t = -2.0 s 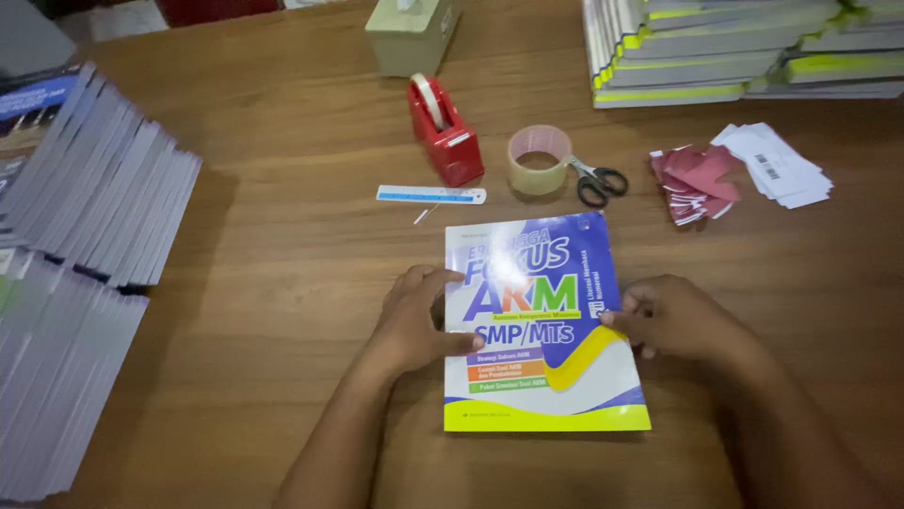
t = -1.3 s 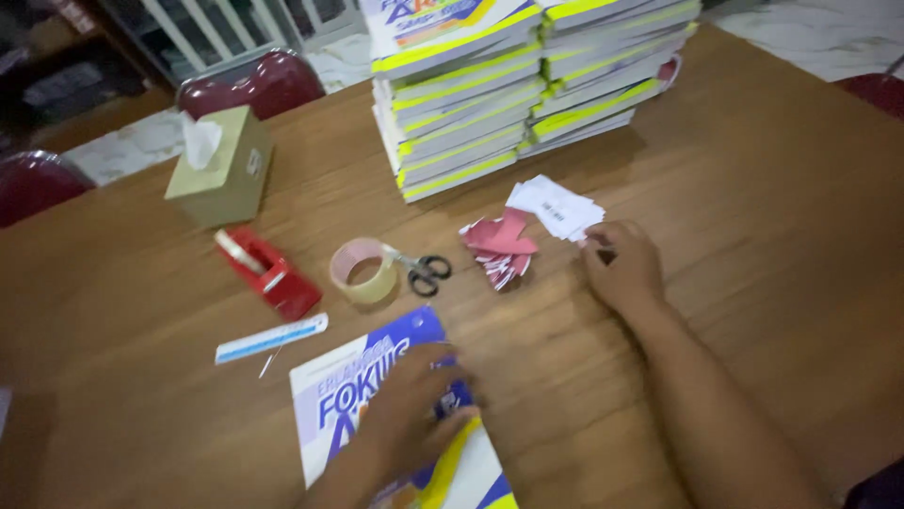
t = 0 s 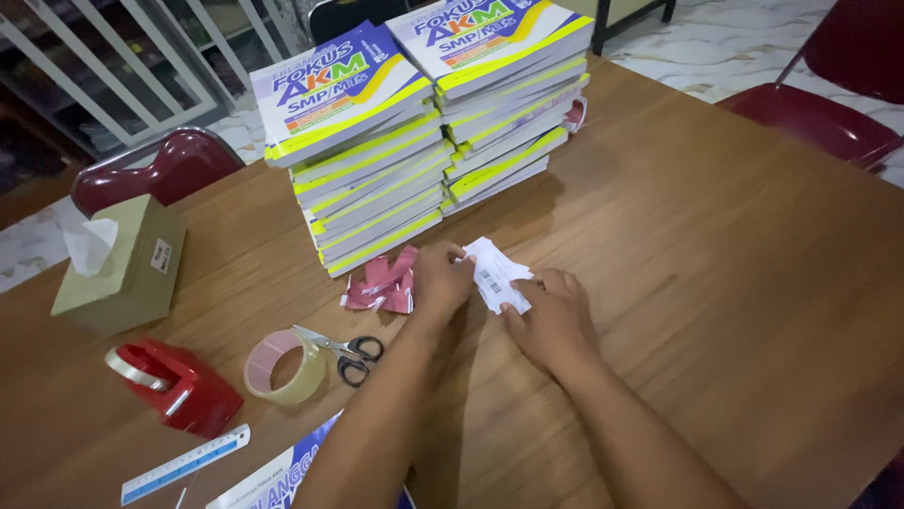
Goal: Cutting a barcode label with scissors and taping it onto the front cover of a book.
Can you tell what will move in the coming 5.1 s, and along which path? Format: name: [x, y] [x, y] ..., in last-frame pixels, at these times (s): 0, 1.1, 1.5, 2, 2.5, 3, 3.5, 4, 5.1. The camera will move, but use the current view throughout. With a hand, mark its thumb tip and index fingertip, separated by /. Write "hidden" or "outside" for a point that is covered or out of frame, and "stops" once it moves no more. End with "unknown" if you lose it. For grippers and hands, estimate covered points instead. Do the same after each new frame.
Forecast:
white barcode label: [496, 284] [350, 463] outside outside outside [114, 502] outside outside outside
black-handled scissors: [343, 352] [343, 352] [343, 352] [351, 368] [388, 344] [312, 402] [341, 367] [352, 381] [314, 442]
left hand: [471, 260]/[464, 256] [287, 501]/[292, 498] outside outside outside outside outside outside outside
right hand: [508, 308]/[511, 286] [375, 481]/[381, 426] outside [343, 404]/[344, 379] [395, 390]/[404, 386] outside/[235, 502] [262, 490]/[269, 459] outside/[259, 476] outside

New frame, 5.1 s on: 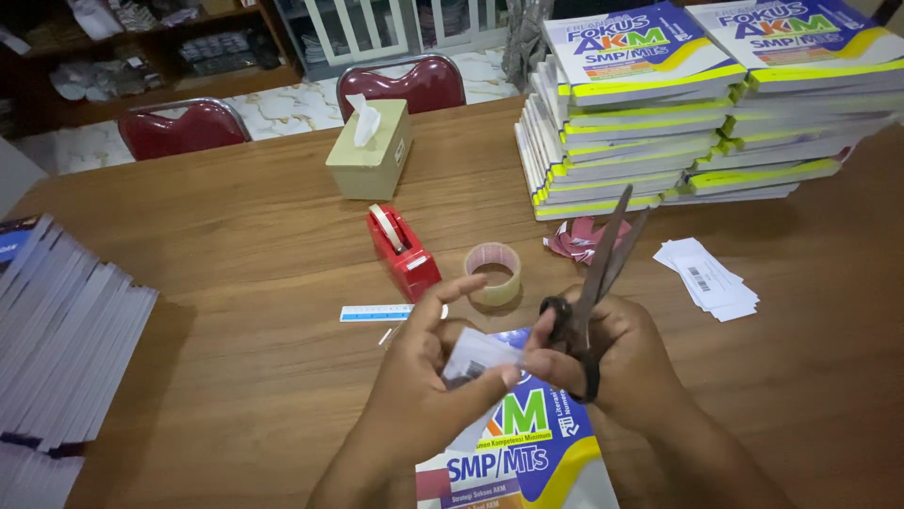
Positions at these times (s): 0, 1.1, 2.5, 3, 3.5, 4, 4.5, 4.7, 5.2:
white barcode label: [483, 359] [440, 374] [444, 373] [443, 382] [462, 314] [408, 312] [403, 321] stops
black-handled scissors: [586, 307] [498, 361] [511, 367] [537, 381] [562, 342] [504, 353] stops
left hand: [507, 378]/[483, 281] [469, 348]/[424, 265] [472, 350]/[433, 260] [478, 373]/[444, 260] [462, 371]/[422, 250] [461, 328]/[465, 313] stops
right hand: [533, 366]/[547, 341] [481, 430]/[490, 395] [500, 430]/[506, 402] [544, 444]/[564, 411] [552, 407]/[552, 381] [486, 407]/[496, 397] [481, 412]/[494, 399] [482, 413]/[496, 401] [482, 421]/[498, 402]

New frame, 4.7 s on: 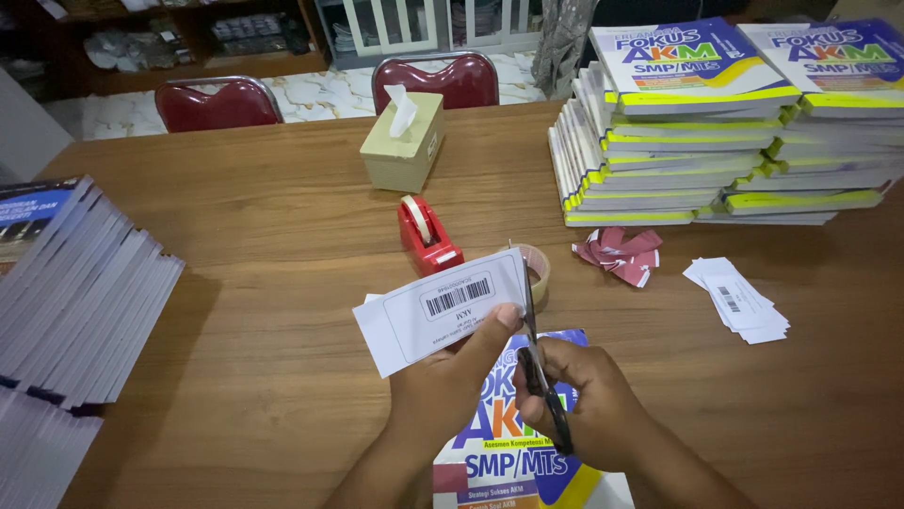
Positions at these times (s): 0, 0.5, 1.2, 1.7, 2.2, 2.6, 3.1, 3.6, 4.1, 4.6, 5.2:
white barcode label: [444, 310] [442, 309] [442, 308] [439, 307] [458, 329] [476, 337] [472, 333] [462, 306] [466, 305] [456, 283] [448, 256]
black-handled scissors: [535, 352] [535, 351] [532, 346] [532, 343] [540, 353] [557, 350] [555, 347] [550, 344] [554, 342] [550, 344] [539, 352]
left hand: [501, 319]/[502, 307] [501, 320]/[503, 304] [500, 320]/[501, 314] [501, 324]/[501, 331] [511, 320]/[519, 329] [533, 328]/[533, 349] [528, 325]/[535, 350] [509, 323]/[509, 321] [507, 324]/[507, 310] [496, 313]/[489, 303] [478, 304]/[474, 288]
right hand: [516, 406]/[527, 396] [515, 413]/[528, 397] [512, 406]/[528, 399] [510, 403]/[529, 401] [511, 400]/[528, 395] [533, 396]/[530, 382] [530, 397]/[536, 385] [526, 395]/[538, 388] [532, 395]/[537, 386] [529, 398]/[541, 391] [525, 411]/[541, 399]

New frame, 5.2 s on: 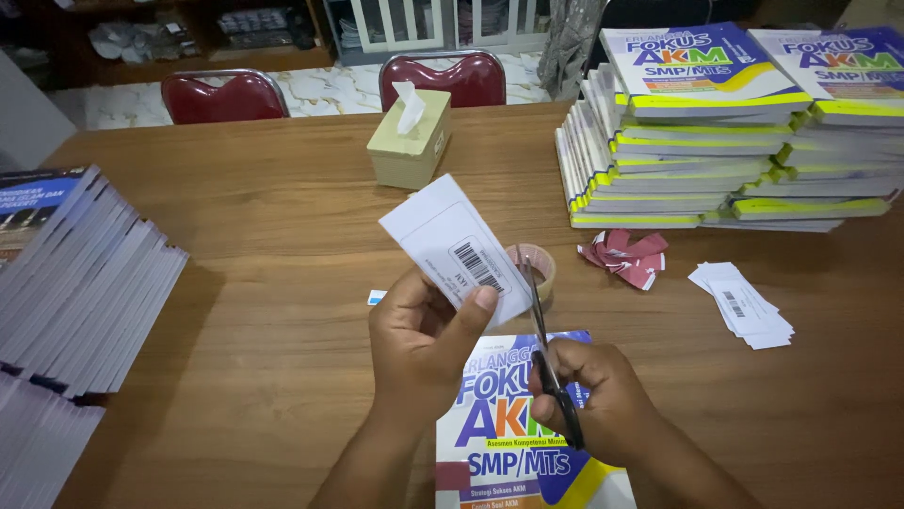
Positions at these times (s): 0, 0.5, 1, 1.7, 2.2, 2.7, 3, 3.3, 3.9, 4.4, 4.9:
white barcode label: [456, 252] [461, 244] [463, 245] [453, 249] [505, 283] [506, 281] [504, 281] [502, 280] [486, 304] [509, 320] [506, 317]
black-handled scissors: [544, 351] [536, 358] [537, 356] [529, 356] [549, 362] [548, 357] [547, 356] [545, 352] [530, 367] [552, 365] [549, 360]
left hand: [485, 301]/[481, 285] [474, 296]/[471, 296] [475, 297]/[469, 292] [478, 297]/[477, 285] [524, 319]/[525, 316] [520, 318]/[523, 311] [519, 317]/[522, 313] [517, 317]/[521, 309] [497, 304]/[501, 300] [521, 319]/[519, 316] [519, 316]/[519, 315]
right hand: [528, 410]/[544, 398] [526, 413]/[541, 406] [525, 413]/[545, 409] [512, 412]/[537, 410] [528, 398]/[524, 379] [520, 399]/[533, 394] [526, 395]/[537, 398] [521, 395]/[531, 398] [506, 413]/[527, 402] [520, 407]/[517, 381] [521, 403]/[523, 388]

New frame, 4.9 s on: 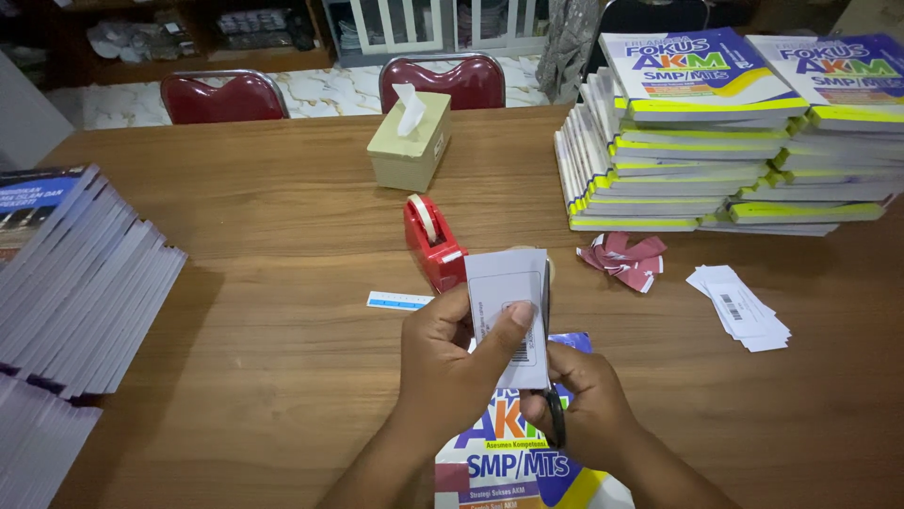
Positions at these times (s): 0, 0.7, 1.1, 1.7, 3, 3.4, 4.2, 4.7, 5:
white barcode label: [507, 317] [507, 317] [490, 328] [524, 357] [503, 352] [497, 345] [462, 309] [470, 314] [468, 315]
black-handled scissors: [548, 361] [547, 356] [531, 360] [560, 361] [555, 352] [573, 365] [538, 359] stops
left hand: [520, 316]/[520, 315] [519, 317]/[521, 313] [498, 304]/[507, 302] [539, 329]/[541, 328] [517, 333]/[520, 328] [521, 387]/[514, 316] [502, 315]/[507, 300] [514, 324]/[511, 318] [513, 324]/[511, 322]
right hand: [521, 403]/[522, 388] [519, 403]/[521, 389] [509, 411]/[530, 403] [530, 394]/[527, 383] [538, 406]/[554, 399] [563, 408]/[596, 400] [524, 419]/[538, 414] stops

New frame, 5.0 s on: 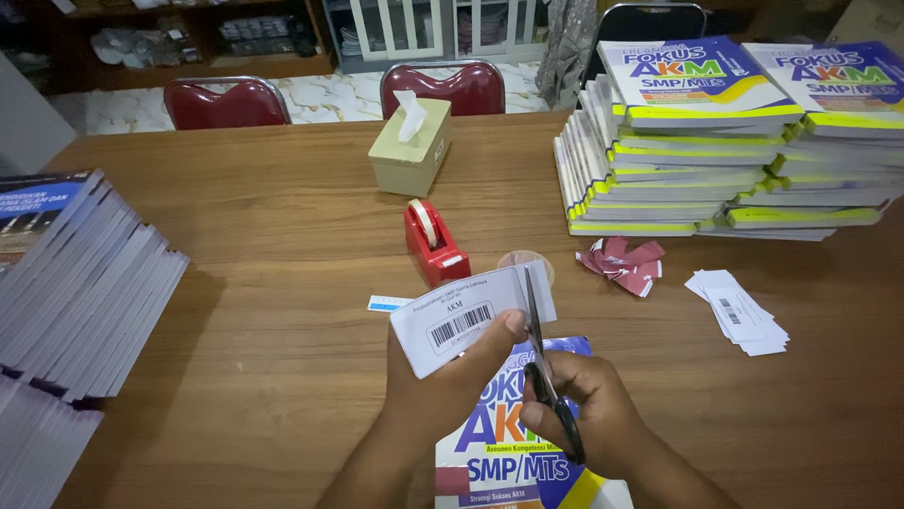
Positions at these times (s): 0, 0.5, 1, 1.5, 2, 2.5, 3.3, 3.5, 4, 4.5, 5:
white barcode label: [468, 317] [464, 317] [459, 320] [459, 320] [479, 333] [480, 334] [453, 278] [442, 267] [456, 275] [525, 472] [525, 464]
black-handled scissors: [540, 362] [537, 363] [533, 364] [532, 363] [545, 357] [546, 357] [540, 358] [537, 350] [550, 342] [634, 350] [628, 346]
left hand: [512, 325]/[511, 323] [508, 328]/[509, 324] [500, 316]/[506, 307] [501, 317]/[507, 316] [518, 332]/[522, 323] [521, 336]/[523, 333] [486, 319]/[488, 311] [477, 309]/[479, 304] [486, 314]/[488, 317] [504, 497]/[496, 498] [482, 469]/[488, 448]
right hand: [521, 412]/[542, 413] [521, 414]/[535, 412] [515, 415]/[533, 416] [510, 410]/[530, 418] [523, 404]/[541, 412] [520, 402]/[542, 409] [520, 411]/[542, 410] [517, 394]/[535, 401] [541, 379]/[556, 323] [658, 395]/[669, 355] [645, 383]/[662, 365]

